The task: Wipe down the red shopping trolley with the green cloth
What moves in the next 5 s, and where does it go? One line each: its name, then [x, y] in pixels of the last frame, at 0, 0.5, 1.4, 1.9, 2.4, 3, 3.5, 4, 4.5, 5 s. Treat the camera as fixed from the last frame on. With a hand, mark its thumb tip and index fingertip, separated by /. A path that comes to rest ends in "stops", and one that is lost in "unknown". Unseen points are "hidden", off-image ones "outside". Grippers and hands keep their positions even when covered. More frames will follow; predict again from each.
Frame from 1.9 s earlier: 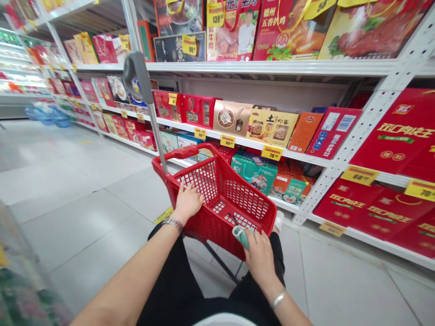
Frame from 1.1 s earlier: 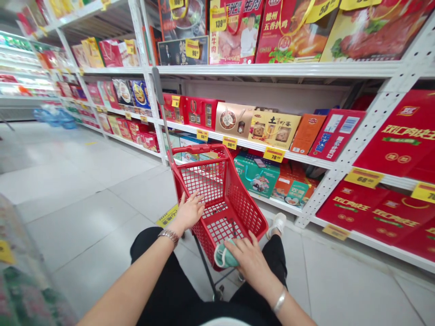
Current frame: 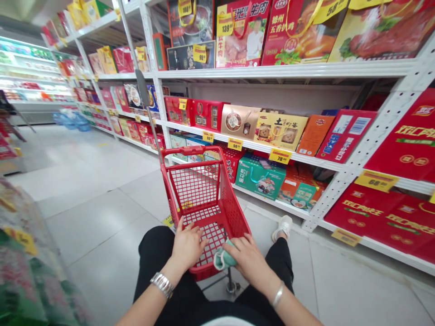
red shopping trolley: [205, 210] [206, 209] [222, 207] [227, 210] [227, 208] [220, 212] [219, 214] [218, 213] [223, 215] [229, 219]
green cloth: [225, 257] [234, 246] [196, 256] [230, 265] [217, 256] [219, 236] [205, 258] [233, 214] [244, 210] [245, 219]
left hand: [208, 234]/[205, 238] [211, 231]/[207, 234] [202, 228]/[205, 225] [207, 228]/[210, 226] [204, 225]/[207, 225] [203, 233]/[206, 230] [202, 231]/[202, 233] [193, 227]/[194, 227] [205, 236]/[206, 237] [201, 233]/[201, 239]
right hand: [232, 259]/[222, 248] [239, 246]/[234, 245] [199, 264]/[203, 254] [238, 269]/[227, 254] [227, 258]/[221, 252] [221, 243]/[216, 237] [202, 267]/[210, 262] [235, 216]/[236, 215] [244, 211]/[248, 213] [246, 222]/[248, 223]

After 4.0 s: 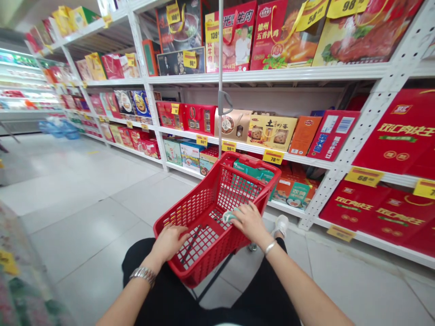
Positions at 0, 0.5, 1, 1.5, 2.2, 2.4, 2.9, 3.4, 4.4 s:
red shopping trolley: [213, 217] [219, 219] [225, 223] [231, 222] [230, 219] [230, 219] [230, 216] [230, 217] [230, 223]
green cloth: [229, 217] [239, 212] [241, 222] [196, 239] [266, 205] [266, 204] [218, 229] [242, 216] [235, 224]
left hand: [189, 233]/[190, 233] [200, 241]/[202, 243] [196, 240]/[197, 245] [191, 233]/[192, 235] [195, 229]/[195, 230] [197, 228]/[197, 231] [198, 230]/[196, 239] [196, 230]/[196, 236] [212, 225]/[210, 233]
right hand: [230, 220]/[232, 218] [239, 214]/[243, 216] [241, 225]/[244, 226] [194, 248]/[197, 241] [266, 209]/[265, 205] [266, 208]/[266, 205] [216, 237]/[217, 233] [242, 219]/[243, 217] [233, 229]/[236, 228]

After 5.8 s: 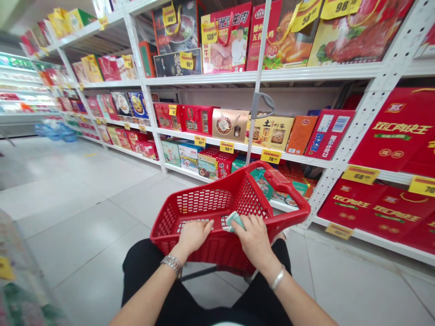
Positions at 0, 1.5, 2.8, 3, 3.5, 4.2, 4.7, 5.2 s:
red shopping trolley: [224, 221] [219, 219] [217, 200] [216, 203] [213, 205] [205, 207] [201, 207] [205, 210]
green cloth: [233, 221] [254, 224] [221, 227] [226, 214] [251, 184] [227, 197] [235, 183] [236, 189]
left hand: [211, 221]/[207, 230] [229, 223]/[234, 225] [204, 218]/[216, 211] [204, 217]/[215, 212] [209, 215]/[218, 214] [194, 219]/[207, 219] [199, 220]/[211, 222] [183, 221]/[195, 222]
right hand: [239, 227]/[231, 223] [257, 232]/[253, 225] [229, 238]/[216, 233] [237, 223]/[226, 217] [253, 191]/[247, 188] [224, 213]/[221, 210] [239, 179]/[238, 185] [240, 185]/[242, 193]

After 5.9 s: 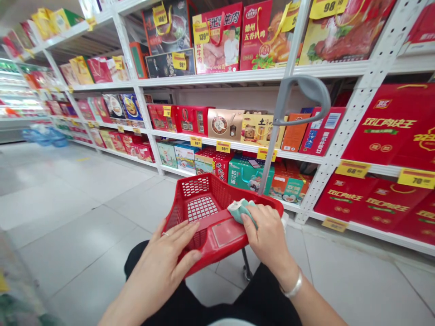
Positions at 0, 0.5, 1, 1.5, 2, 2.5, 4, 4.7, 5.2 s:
red shopping trolley: [214, 217] [214, 210] [218, 210] [218, 212] [219, 214] [220, 214] [203, 210] [211, 210] [212, 207]
green cloth: [242, 211] [273, 207] [242, 214] [234, 247] [234, 233] [220, 239] [278, 214] [216, 218] [225, 212]
left hand: [198, 251]/[203, 228] [179, 217]/[181, 213] [178, 206]/[182, 205] [171, 209]/[177, 209] [175, 210]/[181, 210] [173, 217]/[179, 222] [174, 206]/[183, 203] [196, 219]/[192, 210] [185, 208]/[180, 211]
right hand: [244, 213]/[242, 212] [276, 208]/[281, 194] [235, 198]/[241, 211] [229, 234]/[225, 226] [252, 246]/[230, 228] [229, 254]/[213, 247] [276, 220]/[282, 201] [225, 224]/[216, 206] [236, 219]/[223, 207]

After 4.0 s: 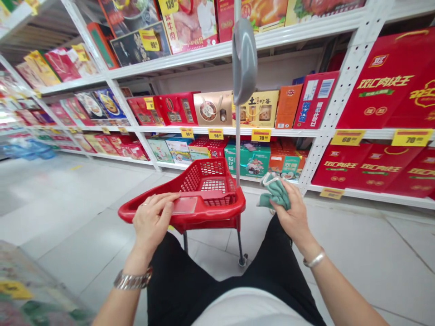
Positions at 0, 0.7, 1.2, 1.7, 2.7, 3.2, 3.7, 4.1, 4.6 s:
red shopping trolley: [200, 199] [208, 198] [210, 195] [213, 193] [213, 193] [207, 191] [206, 195] stops
green cloth: [275, 192] [214, 205] [224, 198] [212, 201] [235, 190] [215, 193] [243, 186] [240, 194] [210, 211]
left hand: [169, 200]/[179, 196] [194, 209]/[189, 201] [182, 200]/[178, 204] [189, 199]/[185, 202] [216, 199]/[211, 188] [205, 198]/[200, 184] [207, 201]/[200, 197] [202, 208]/[193, 195] [194, 207]/[191, 199]
right hand: [273, 198]/[277, 179] [224, 209]/[212, 194] [235, 203]/[222, 193] [225, 206]/[211, 191] [244, 193]/[234, 187] [224, 200]/[213, 188] [250, 191]/[240, 186] [249, 200]/[239, 193] [223, 214]/[209, 203]

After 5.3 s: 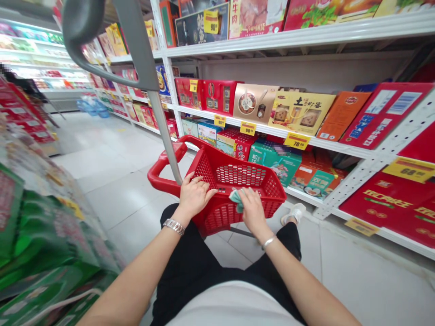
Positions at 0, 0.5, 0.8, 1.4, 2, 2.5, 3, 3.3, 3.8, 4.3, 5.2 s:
red shopping trolley: [223, 186] [222, 184] [223, 185] [230, 187] [237, 184] [235, 179] [231, 178] [227, 180] [227, 181] [227, 183] [234, 181]
green cloth: [237, 199] [243, 197] [272, 196] [274, 208] [251, 199] [280, 205] [244, 208] [239, 221] [243, 213] [251, 222] [239, 223]
left hand: [214, 188]/[210, 192] [216, 189]/[211, 193] [219, 190]/[212, 193] [224, 183]/[217, 181] [235, 184]/[231, 178] [228, 175]/[226, 176] [241, 191]/[241, 190] [226, 186]/[227, 183] [222, 187]/[224, 181] [225, 189]/[228, 185] [229, 194]/[230, 190]
right hand: [248, 207]/[237, 191] [252, 202]/[241, 188] [279, 201]/[268, 191] [282, 214]/[273, 199] [261, 204]/[251, 190] [289, 211]/[279, 199] [255, 215]/[247, 200] [254, 231]/[238, 214] [249, 220]/[242, 205] [258, 226]/[247, 215] [247, 227]/[237, 213]

